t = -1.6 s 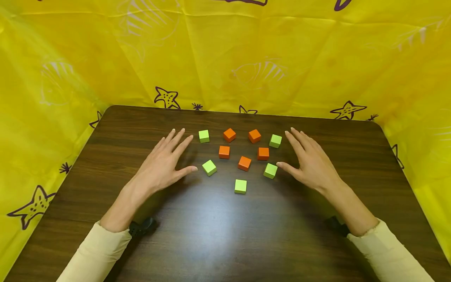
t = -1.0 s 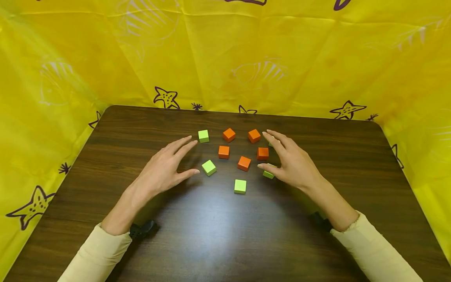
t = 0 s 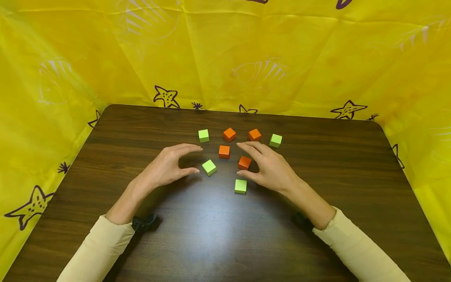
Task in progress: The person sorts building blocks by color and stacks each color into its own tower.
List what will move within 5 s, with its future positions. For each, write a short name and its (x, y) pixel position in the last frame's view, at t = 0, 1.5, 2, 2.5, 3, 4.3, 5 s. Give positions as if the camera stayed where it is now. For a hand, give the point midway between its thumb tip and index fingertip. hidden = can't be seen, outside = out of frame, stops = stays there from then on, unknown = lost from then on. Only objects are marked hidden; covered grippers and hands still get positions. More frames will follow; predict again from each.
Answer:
light green cube: (209, 168) (209, 168) (209, 168) (210, 168) (210, 168) (198, 169) (195, 172)
left hand: (197, 161) (206, 166) (206, 168) (206, 167) (205, 168) (192, 170) (189, 173)
right hand: (235, 160) (215, 170) (213, 172) (211, 171) (210, 171) (197, 170) (194, 174)

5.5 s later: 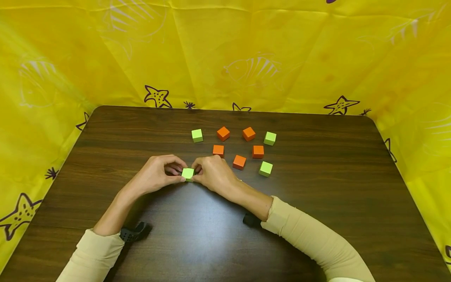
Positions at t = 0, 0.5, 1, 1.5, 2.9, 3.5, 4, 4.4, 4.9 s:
right hand: (187, 175) (189, 173) (195, 168) (205, 167) (230, 172) (233, 176) (234, 182) (234, 185) (234, 188)

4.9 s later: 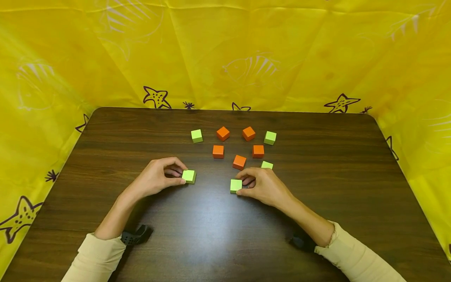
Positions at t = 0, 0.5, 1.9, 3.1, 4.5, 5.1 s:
light green cube: (236, 186) (235, 185) (210, 175) (201, 176) stops
right hand: (234, 188) (234, 187) (208, 178) (199, 178) stops

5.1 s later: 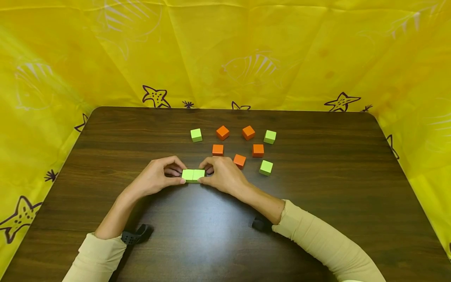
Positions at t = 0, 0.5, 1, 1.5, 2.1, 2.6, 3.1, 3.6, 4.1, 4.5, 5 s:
right hand: (196, 176) (198, 170) (202, 166) (213, 161) (225, 159) (235, 160) (247, 158) (257, 158) (262, 161) (263, 163) (262, 166)

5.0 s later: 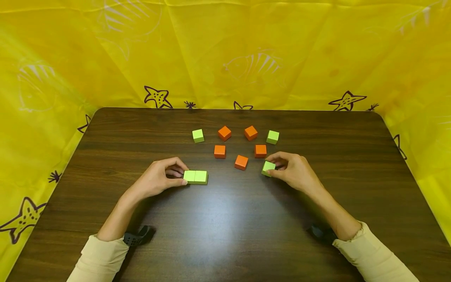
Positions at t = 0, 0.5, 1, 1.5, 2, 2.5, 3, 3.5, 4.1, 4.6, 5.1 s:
light green cube: (268, 168) (268, 168) (267, 167) (264, 163) (256, 160) (248, 158) (236, 158) (228, 159) (214, 162) (205, 164) (197, 166)
right hand: (265, 167) (265, 169) (264, 168) (262, 163) (254, 161) (244, 159) (233, 159) (224, 160) (209, 162) (200, 165) (192, 168)

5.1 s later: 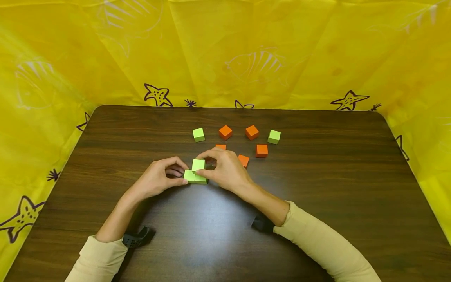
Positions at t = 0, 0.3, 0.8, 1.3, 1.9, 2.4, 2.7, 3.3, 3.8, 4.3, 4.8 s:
light green cube: (198, 166) (195, 167) (191, 169) stops
right hand: (193, 167) (190, 169) (186, 170) (185, 172) (184, 173) (184, 174) (184, 173) (193, 166) (200, 159) (209, 153) (218, 147)

